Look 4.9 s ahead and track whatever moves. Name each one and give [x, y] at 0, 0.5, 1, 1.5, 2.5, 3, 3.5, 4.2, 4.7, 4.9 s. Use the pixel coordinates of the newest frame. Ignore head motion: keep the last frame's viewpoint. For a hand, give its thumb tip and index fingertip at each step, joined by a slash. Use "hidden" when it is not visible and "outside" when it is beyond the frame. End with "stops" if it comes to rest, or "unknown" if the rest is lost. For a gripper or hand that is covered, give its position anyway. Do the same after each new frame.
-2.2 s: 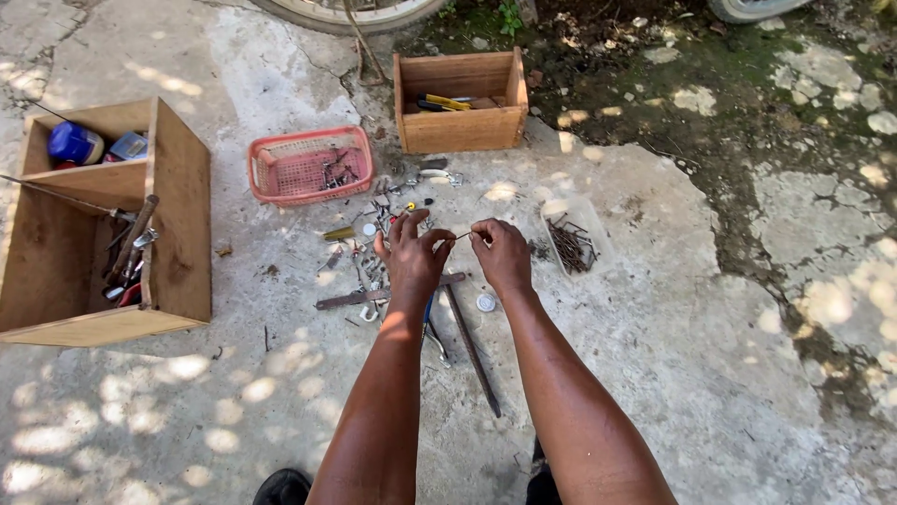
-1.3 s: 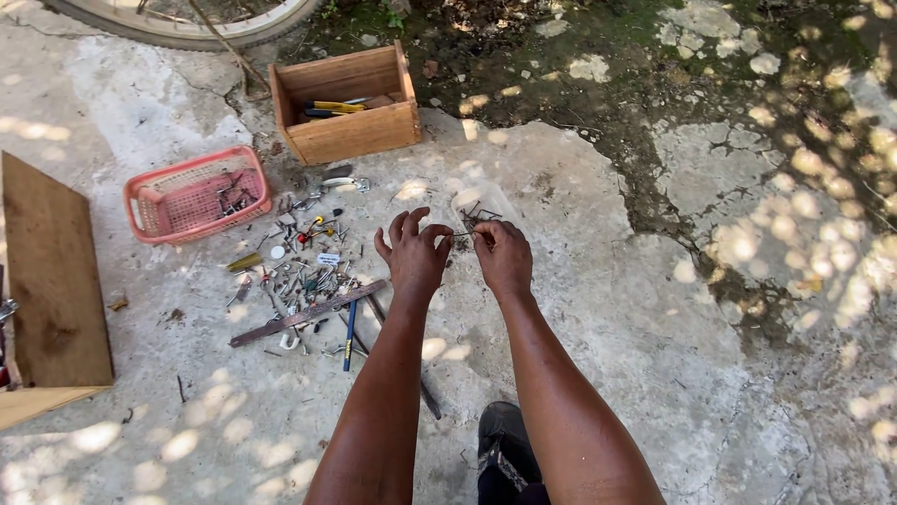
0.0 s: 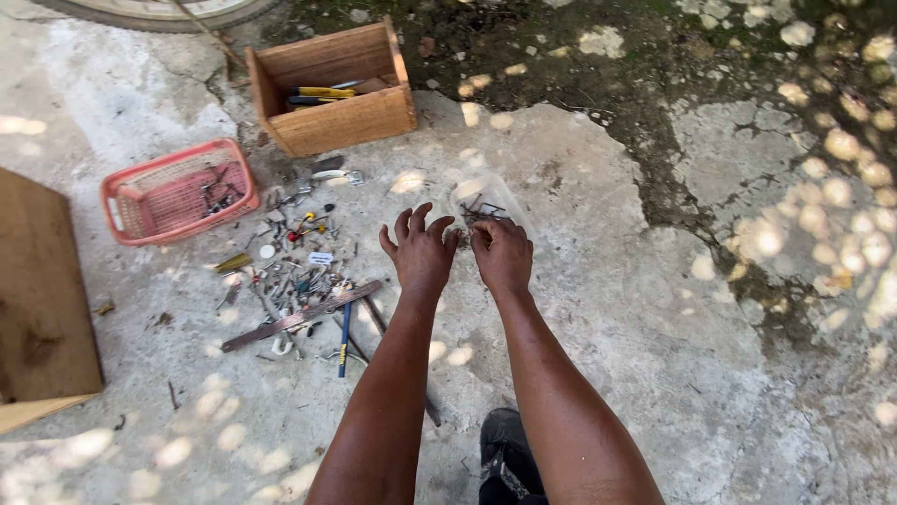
small metal screw: hidden hidden hidden hidden [273, 268] [257, 268] [237, 248] [226, 215] hidden hidden
left hand: [456, 236]/[450, 223] [388, 252]/[378, 240] [313, 280]/[301, 269] [279, 285]/[268, 276] [277, 277]/[265, 268] [258, 282]/[249, 273] [235, 260]/[229, 252] [225, 226]/[219, 217] [232, 222]/[219, 212] [234, 225]/[222, 215]
right hand: [473, 234]/[477, 228] [398, 246]/[403, 239] [319, 275]/[321, 263] [285, 279]/[286, 267] [278, 267]/[281, 261] [267, 272]/[266, 262] [247, 254]/[246, 243] [235, 220]/[236, 208] [241, 212]/[243, 201] [240, 213]/[244, 203]

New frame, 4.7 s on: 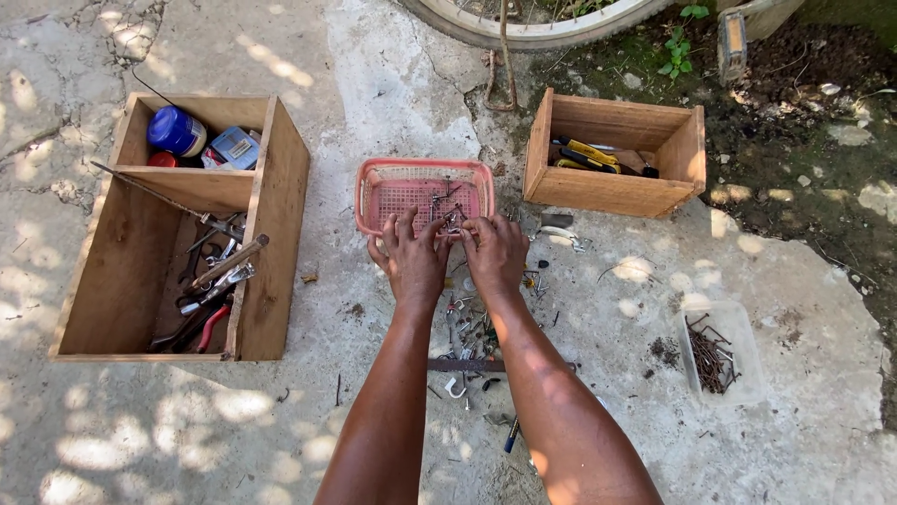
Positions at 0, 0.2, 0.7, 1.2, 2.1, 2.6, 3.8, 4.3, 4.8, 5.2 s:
rusty steel ruler: [493, 366] [493, 366] [493, 366] [493, 366] [493, 366] [493, 366] [449, 369] [437, 377] stops
left hand: [449, 240]/[441, 225] [450, 244]/[442, 230] [464, 267]/[453, 247] [475, 322]/[471, 302] [513, 377]/[509, 355] [511, 375]/[512, 365] [482, 369]/[476, 350] [440, 360]/[447, 353] [451, 364]/[447, 355] [470, 353]/[465, 343]
right hand: [462, 235]/[468, 225] [462, 236]/[469, 227] [470, 263]/[477, 252] [498, 314]/[501, 302] [548, 362]/[552, 351] [538, 384]/[542, 356] [497, 373]/[494, 354] [510, 362]/[516, 356] [475, 367]/[482, 353] [472, 340]/[475, 333]

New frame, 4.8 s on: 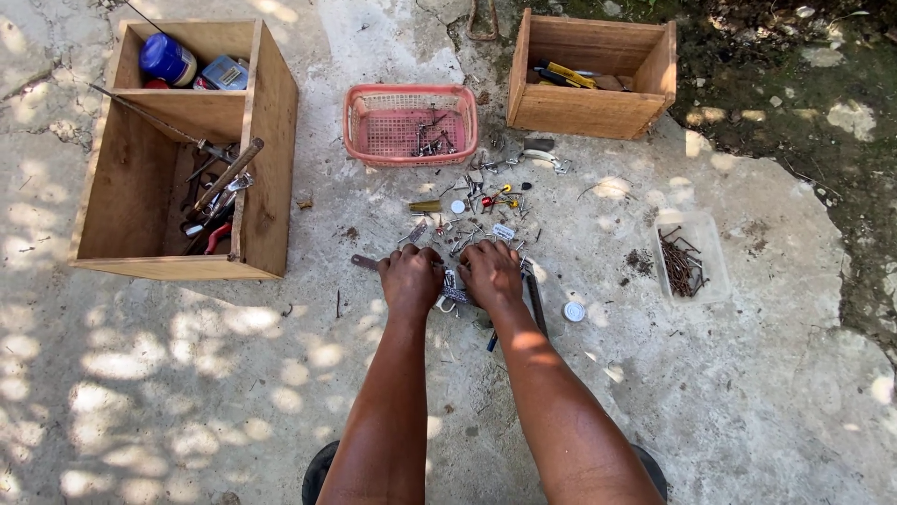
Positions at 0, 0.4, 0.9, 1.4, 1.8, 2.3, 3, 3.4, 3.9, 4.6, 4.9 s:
small dark screw: hidden [455, 242] [473, 216] [484, 210] [482, 207] [478, 206] [463, 203] [454, 190] [440, 165] hidden hidden
left hand: [438, 268]/[434, 260] [454, 254]/[450, 247] [470, 226]/[464, 220] [479, 216]/[473, 212] [475, 214]/[466, 208] [474, 219]/[464, 212] [459, 213]/[452, 209] [450, 200]/[446, 199] [436, 173]/[429, 173] [426, 146]/[422, 143] [424, 150]/[418, 140]
right hand: [460, 270]/[466, 259] [455, 242]/[459, 237] [482, 217]/[479, 208] [495, 212]/[490, 198] [492, 210]/[489, 195] [487, 210]/[482, 196] [473, 203]/[471, 193] [463, 192]/[466, 186] [446, 162]/[449, 162] [437, 162]/[440, 138] [444, 165]/[448, 141]

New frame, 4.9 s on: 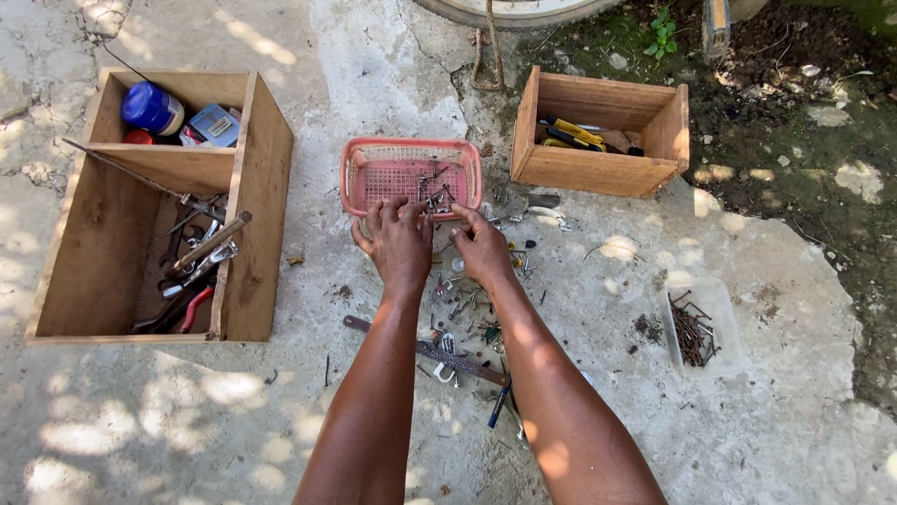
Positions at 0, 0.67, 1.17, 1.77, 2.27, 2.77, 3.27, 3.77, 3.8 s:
long thin nail: hidden hidden hidden hidden hidden hidden [514, 322] [533, 327] [535, 326]
left hand: [430, 221]/[424, 210] [465, 272]/[461, 256] [503, 321]/[499, 305] [510, 320]/[512, 316] [502, 321]/[500, 318] [490, 336]/[486, 334] [503, 333]/[498, 325] [523, 338]/[517, 326] [524, 337]/[519, 325]
right hand: [451, 234]/[455, 208] [484, 268]/[481, 253] [516, 312]/[513, 295] [533, 326]/[531, 314] [520, 331]/[520, 320] [505, 346]/[508, 335] [525, 329]/[526, 318] [544, 329]/[545, 320] [546, 328]/[547, 320]

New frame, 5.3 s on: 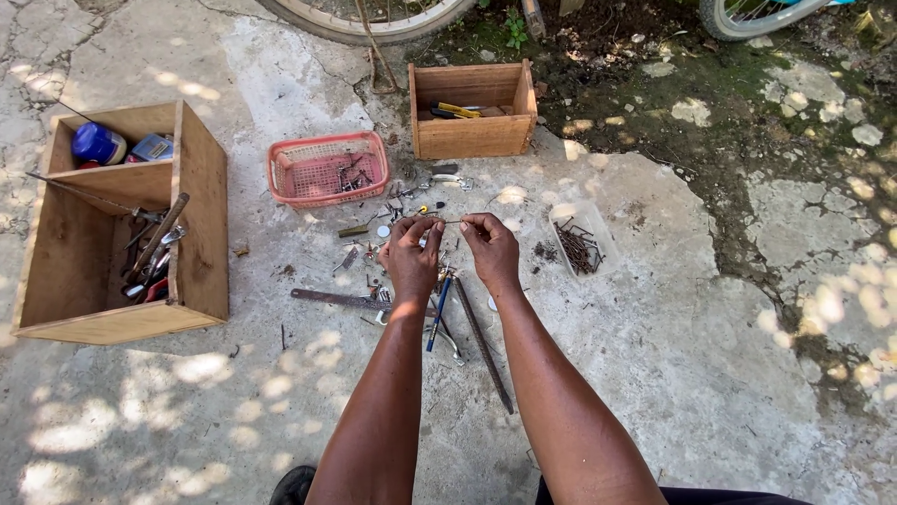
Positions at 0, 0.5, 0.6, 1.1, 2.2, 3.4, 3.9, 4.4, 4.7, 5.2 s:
long thin nail: [453, 222] [484, 220] [495, 220] [540, 228] hidden hidden hidden hidden hidden hidden
left hand: [442, 225]/[437, 222] [477, 219]/[470, 213] [488, 221]/[480, 216] [531, 229]/[526, 224] [565, 238]/[559, 228] [425, 255]/[418, 243] [383, 266]/[380, 253] [410, 273]/[410, 261] [420, 275]/[417, 260] [424, 259]/[415, 246]
right hand: [462, 225]/[465, 221] [494, 223]/[496, 225] [504, 225]/[507, 228] [549, 230]/[550, 239] [588, 240]/[587, 247] [442, 237]/[445, 240] [410, 243]/[413, 242] [431, 255]/[430, 248] [445, 259]/[444, 253] [437, 257]/[438, 246]

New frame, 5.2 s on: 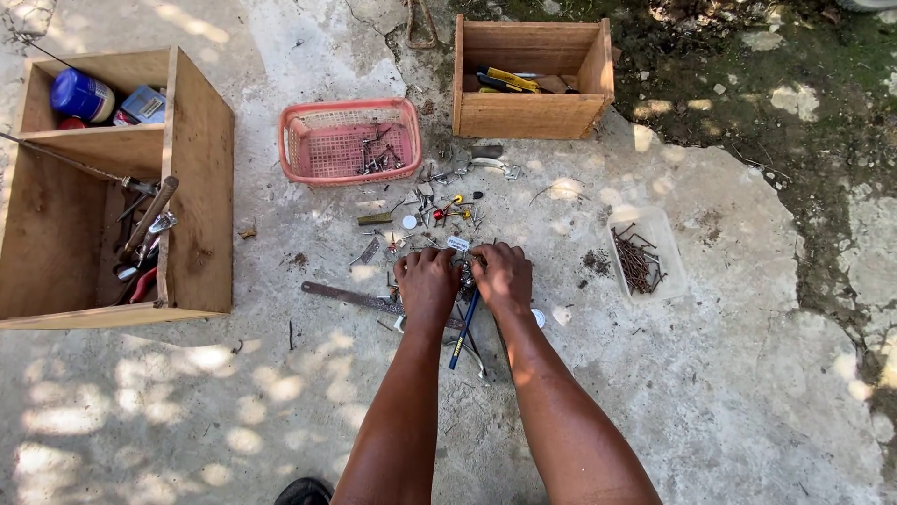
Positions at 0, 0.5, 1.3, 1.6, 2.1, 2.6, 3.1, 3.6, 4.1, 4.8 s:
tiny metal nail: hidden hidden hidden hidden [444, 244] [464, 240] [475, 244] [483, 236] [521, 245] [592, 251]
left hand: [460, 268]/[450, 252] [428, 250]/[421, 232] [428, 248]/[419, 244] [428, 242]/[425, 237] [442, 249]/[439, 243] [458, 248]/[457, 238] [462, 240]/[467, 235] [476, 240]/[478, 231] [505, 238]/[506, 233] [577, 246]/[570, 242]
right hand: [474, 266]/[476, 252] [441, 251]/[445, 239] [437, 249]/[435, 235] [437, 246]/[436, 231] [448, 251]/[449, 239] [470, 248]/[474, 240] [488, 251]/[483, 236] [489, 243]/[487, 231] [525, 248]/[528, 238] [594, 255]/[598, 249]

